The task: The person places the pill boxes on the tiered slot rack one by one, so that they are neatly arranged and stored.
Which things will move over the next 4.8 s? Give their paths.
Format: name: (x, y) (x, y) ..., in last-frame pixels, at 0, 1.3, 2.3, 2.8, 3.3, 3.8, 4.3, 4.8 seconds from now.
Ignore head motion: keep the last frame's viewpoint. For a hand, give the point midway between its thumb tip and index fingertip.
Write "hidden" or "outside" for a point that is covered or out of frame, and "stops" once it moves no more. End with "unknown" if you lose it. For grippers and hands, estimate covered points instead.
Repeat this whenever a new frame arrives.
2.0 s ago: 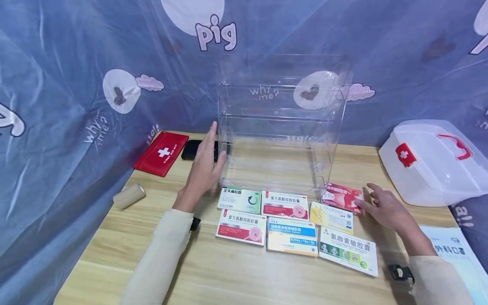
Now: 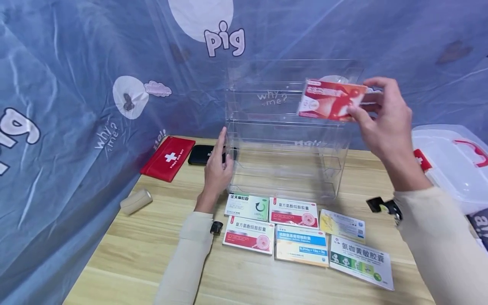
red pill box: (332, 101) (290, 71) (252, 72) stops
right hand: (365, 91) (318, 58) (278, 65) (282, 69) (337, 89) (389, 163) (371, 213) (367, 227)

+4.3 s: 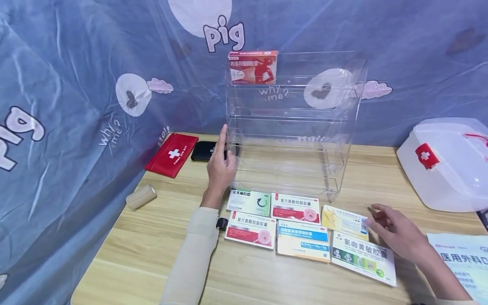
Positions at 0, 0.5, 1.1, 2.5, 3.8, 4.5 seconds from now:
yellow and white pill box: (345, 222) (346, 222) (348, 221) (356, 111) (312, 69) (300, 68)
right hand: (377, 213) (371, 227) (375, 227) (391, 108) (345, 54) (329, 58)

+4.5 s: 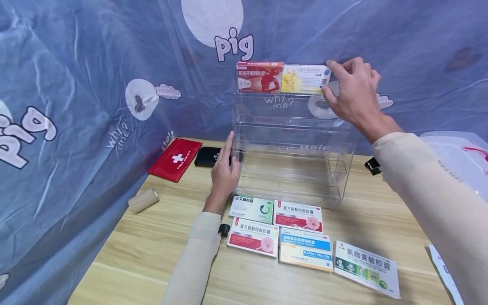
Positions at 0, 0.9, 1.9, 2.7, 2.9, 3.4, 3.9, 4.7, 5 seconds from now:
large white pill box with green stripe: (366, 269) (366, 269) (365, 268) (364, 272) (365, 272) (370, 257) (379, 195) (327, 100) (312, 96)
right hand: (333, 70) (380, 108) (379, 258) (389, 278) (389, 275) (399, 260) (413, 201) (362, 99) (345, 91)

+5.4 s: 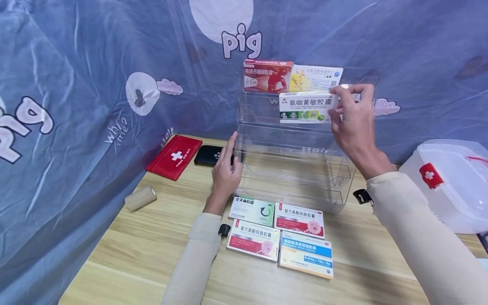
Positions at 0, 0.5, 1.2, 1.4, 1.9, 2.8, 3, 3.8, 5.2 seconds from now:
large white pill box with green stripe: (307, 108) (279, 108) (269, 108) stops
blue, white and orange pill box: (306, 255) (306, 255) (306, 255) (306, 255) (306, 255) (307, 253) (308, 255) (321, 236) (339, 89)
right hand: (340, 99) (309, 102) (304, 106) (315, 117) (331, 191) (330, 253) (329, 254) (350, 233) (377, 78)

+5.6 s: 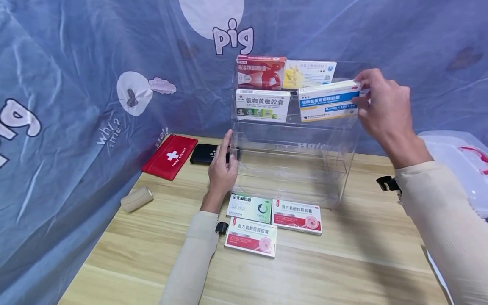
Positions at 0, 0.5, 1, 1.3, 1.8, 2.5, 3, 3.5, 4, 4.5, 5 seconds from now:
blue, white and orange pill box: (329, 101) (318, 107) stops
white and pink pill box: (297, 216) (297, 216) (297, 216) (297, 216) (297, 216) (300, 219) (313, 229) (317, 231) (334, 189) (338, 133) (313, 127)
right hand: (365, 86) (356, 95) (346, 101) (345, 106) (328, 182) (325, 228) (333, 226) (339, 231) (364, 190) (374, 134) (346, 123)

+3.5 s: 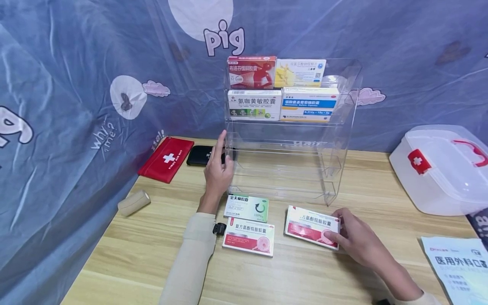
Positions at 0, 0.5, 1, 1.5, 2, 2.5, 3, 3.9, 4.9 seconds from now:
white and pink pill box: (313, 228) (327, 185) (329, 130) (305, 125) (287, 134) (265, 133) (256, 134) stops
white and pink pill box: (249, 236) (249, 236) (249, 236) (249, 236) (249, 236) (249, 236) (249, 236) (248, 237) (271, 247)
right hand: (335, 227) (357, 186) (364, 130) (337, 119) (321, 125) (292, 130) (285, 137) (269, 230) (290, 247)

